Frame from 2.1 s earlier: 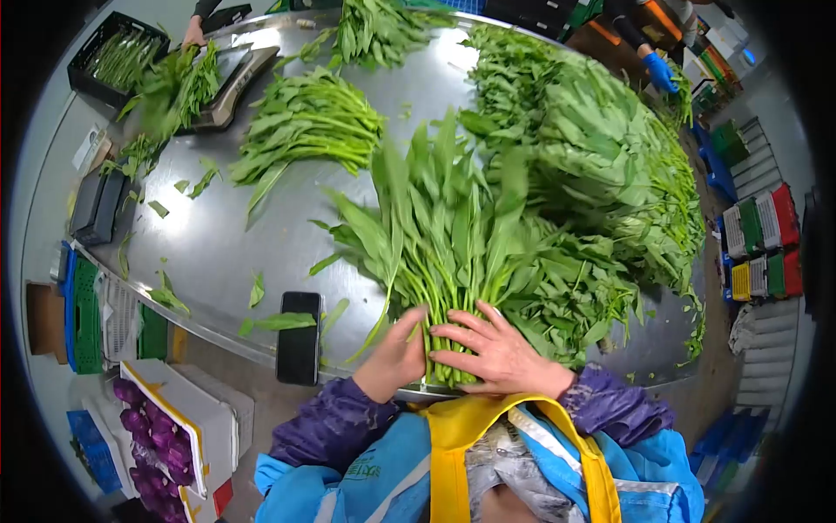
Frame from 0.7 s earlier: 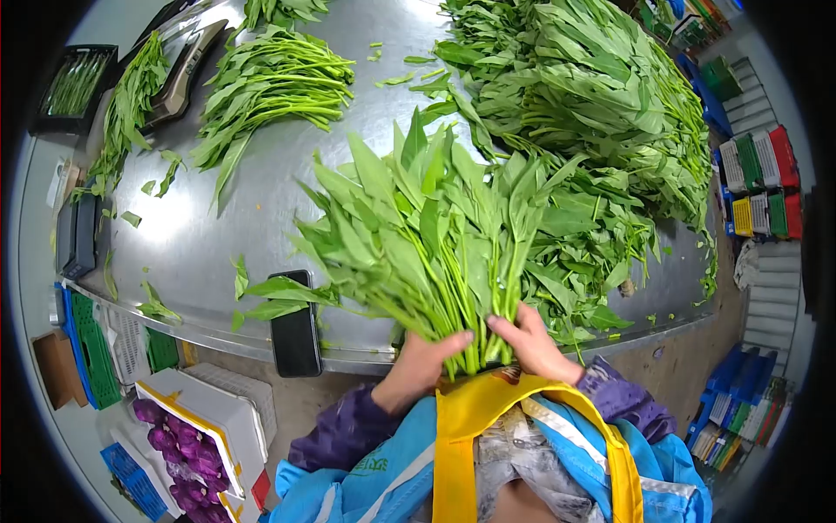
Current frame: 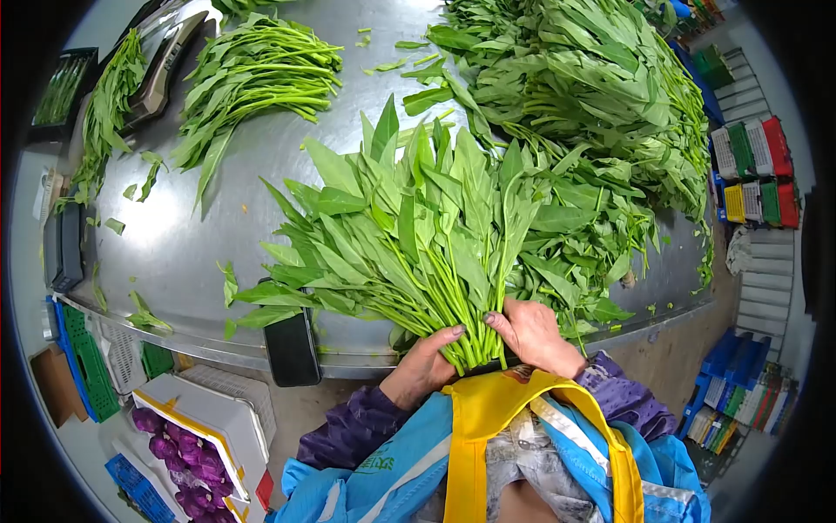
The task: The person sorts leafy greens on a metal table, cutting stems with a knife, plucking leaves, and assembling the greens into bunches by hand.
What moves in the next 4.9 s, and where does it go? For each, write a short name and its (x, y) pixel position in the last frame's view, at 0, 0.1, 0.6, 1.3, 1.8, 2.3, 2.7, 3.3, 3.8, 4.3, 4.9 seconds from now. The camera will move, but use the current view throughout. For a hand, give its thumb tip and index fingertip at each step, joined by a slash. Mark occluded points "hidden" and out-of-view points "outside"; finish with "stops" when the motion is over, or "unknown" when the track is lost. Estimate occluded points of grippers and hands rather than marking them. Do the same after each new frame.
bunch of water spinach: (418, 242) (419, 243) (409, 246) (416, 241) (424, 242) (414, 242) (417, 248) (412, 251) (406, 248) (259, 201) (420, 226)
left hand: (459, 329)/(472, 314) (461, 331)/(475, 315) (468, 342)/(482, 314) (477, 328)/(493, 305) (490, 338)/(493, 309) (487, 320)/(489, 310) (492, 336)/(494, 311) (495, 344)/(494, 312) (497, 338)/(496, 310) (312, 260)/(339, 229) (491, 318)/(489, 285)
right hand: (484, 314)/(506, 313) (482, 319)/(514, 324) (469, 310)/(478, 307) (570, 289)/(566, 286) (508, 321)/(519, 309) (561, 325)/(554, 327) (503, 294)/(510, 277) (496, 297)/(492, 290) (509, 301)/(518, 296) (521, 277)/(522, 272) (513, 263)/(514, 267)

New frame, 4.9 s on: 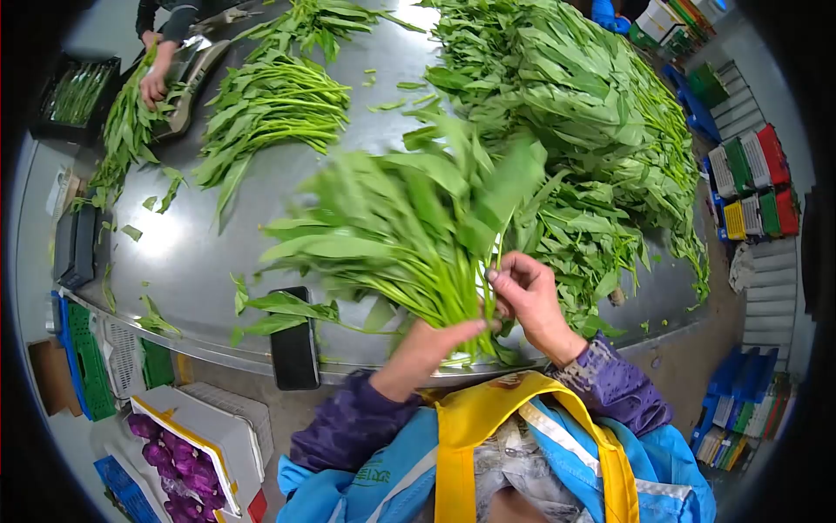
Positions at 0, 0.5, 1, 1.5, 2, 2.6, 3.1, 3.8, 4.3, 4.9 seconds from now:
bunch of water spinach: (411, 242) (495, 225) (480, 269) (488, 257) (461, 254) (461, 264) (463, 257) (453, 260) (464, 265) (461, 258)
left hand: (474, 322)/(473, 295) (432, 312)/(429, 304) (446, 326)/(437, 329) (485, 366)/(492, 345) (502, 346)/(507, 318) (493, 346)/(500, 325) (490, 357)/(500, 335) (478, 353)/(490, 335) (486, 352)/(496, 327) (457, 357)/(477, 338)
right hand: (492, 273)/(494, 277) (462, 301)/(445, 289) (483, 324)/(457, 327) (499, 335)/(485, 322) (527, 295)/(519, 303) (533, 302)/(539, 284) (520, 295)/(525, 294) (516, 340)/(527, 331) (657, 257)/(635, 236) (511, 317)/(520, 305)

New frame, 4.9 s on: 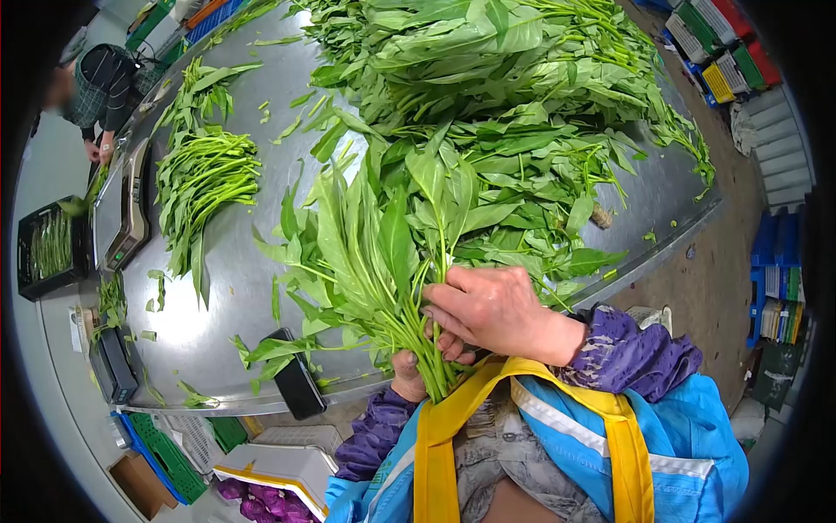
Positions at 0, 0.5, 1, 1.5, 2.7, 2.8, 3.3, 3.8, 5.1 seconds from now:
bunch of water spinach: (379, 261) (386, 269) (384, 275) (380, 279) stops
left hand: (405, 360)/(427, 333) (428, 360)/(456, 328) (433, 355)/(461, 328) (427, 359)/(446, 337) (437, 358)/(447, 328) (436, 358)/(444, 329) (419, 356)/(435, 331) (418, 355)/(434, 323) (423, 357)/(439, 326)
right hand: (435, 312)/(439, 298) (427, 317)/(439, 309) (436, 311)/(453, 304) (484, 352)/(506, 341) (437, 315)/(445, 303) (440, 319)/(451, 309) (564, 220)/(529, 202) (427, 322)/(427, 314) (432, 325)/(433, 312)

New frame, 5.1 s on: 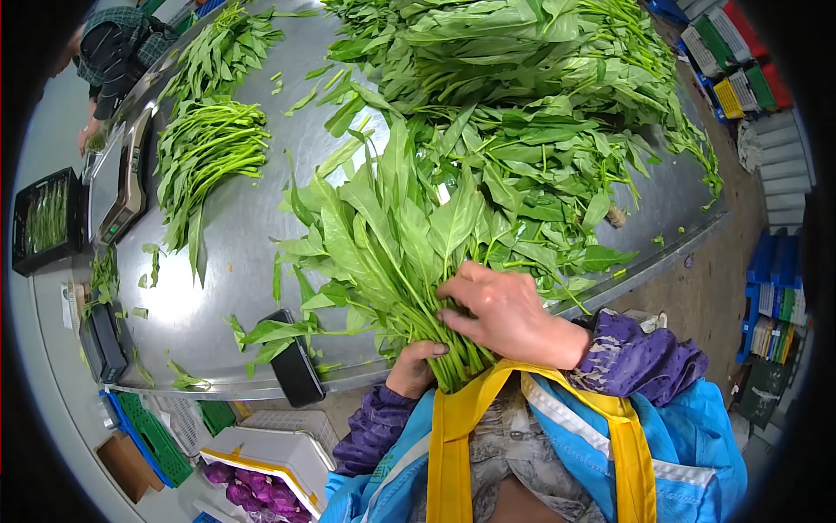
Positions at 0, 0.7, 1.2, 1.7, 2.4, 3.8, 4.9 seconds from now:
bunch of water spinach: (392, 255) (381, 262) (385, 261) (388, 258) (391, 247) (404, 234) (412, 210)
left hand: (437, 347)/(453, 314) (441, 346)/(456, 315) (436, 347)/(452, 317) (426, 338)/(453, 307) (438, 345)/(442, 322) (450, 356)/(451, 326) (436, 301)/(449, 284)
right hand: (452, 313)/(453, 299) (460, 300)/(455, 286) (451, 331)/(457, 317) (488, 385)/(494, 369) (524, 247)/(521, 238) (555, 292)/(539, 289) (479, 276)/(472, 247)

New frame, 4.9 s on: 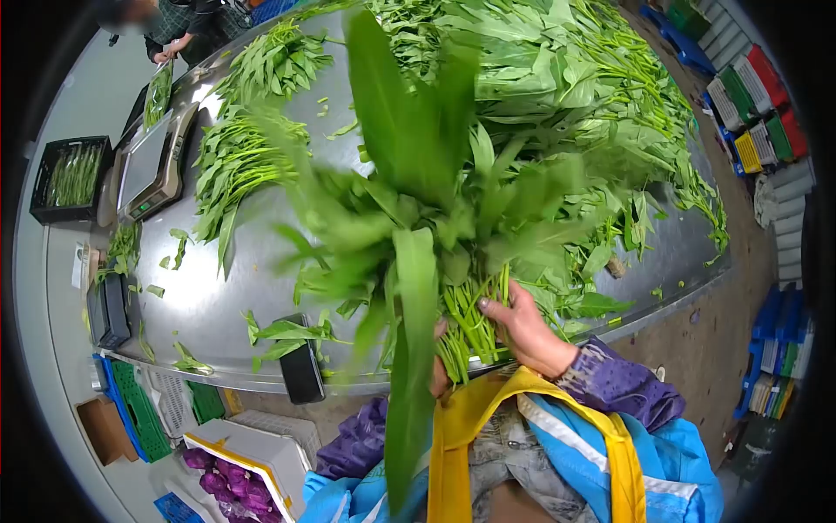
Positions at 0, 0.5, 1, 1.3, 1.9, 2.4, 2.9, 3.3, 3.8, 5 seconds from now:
bunch of water spinach: (431, 242) (430, 260) (414, 245) (385, 267) (400, 277) (288, 224) (233, 193) stops
pile of plucked leaves: (581, 242) (581, 242) (581, 242) (581, 242) (581, 242) (581, 242) (581, 242) (581, 242) (631, 226) (716, 202)
left hand: (441, 323)/(454, 311) (463, 324)/(468, 313) (452, 338)/(448, 313) (312, 296)/(315, 270) (311, 297)/(325, 273) (219, 228)/(206, 207) (255, 184)/(265, 177) (259, 236)/(268, 234) (382, 251)/(367, 231) (621, 257)/(615, 214)
right hand: (481, 306)/(478, 281) (479, 309)/(474, 295) (466, 329)/(460, 305) (487, 339)/(486, 318) (496, 341)/(493, 325) (493, 328)/(488, 316) (447, 322)/(435, 295) (441, 320)/(415, 287) (602, 266)/(609, 240) (713, 239)/(709, 246)

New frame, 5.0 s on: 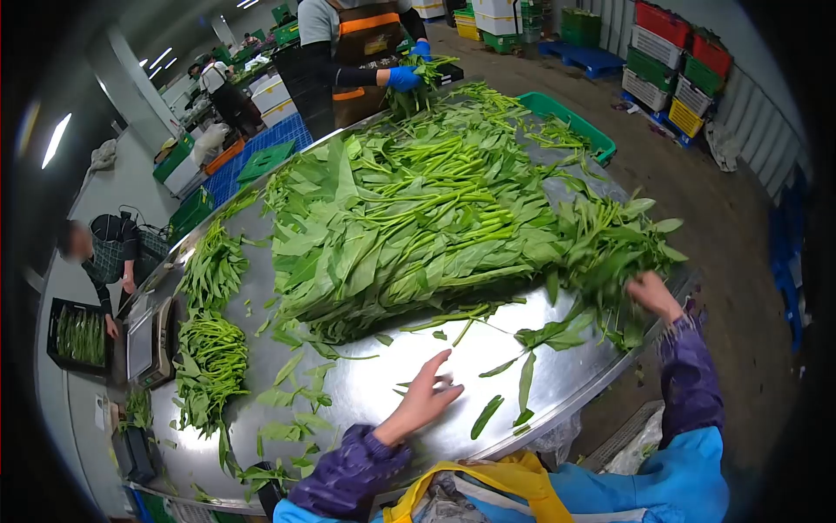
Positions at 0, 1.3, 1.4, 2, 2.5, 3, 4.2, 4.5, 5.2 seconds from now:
bunch of long-stemmed water spinach: (379, 216) hidden hidden (400, 197) (383, 237) (358, 228) (320, 407) (329, 408) (357, 422)
wooden-handled knife: (545, 356) (545, 356) (545, 356) (545, 356) (545, 356) (545, 356) (545, 356) (545, 356) (584, 332)
left hand: (462, 391)/(450, 353) (417, 426)/(410, 416) (420, 425)/(410, 413) (417, 442)/(411, 423) (412, 445)/(409, 427) unknown
right hand: (624, 291)/(627, 297) (421, 194)/(426, 189) (430, 186)/(436, 180) (469, 197)/(460, 183) (464, 248)/(451, 208) (449, 201)/(426, 183) (389, 434)/(383, 448) (388, 457)/(399, 446) (557, 362)/(564, 333)

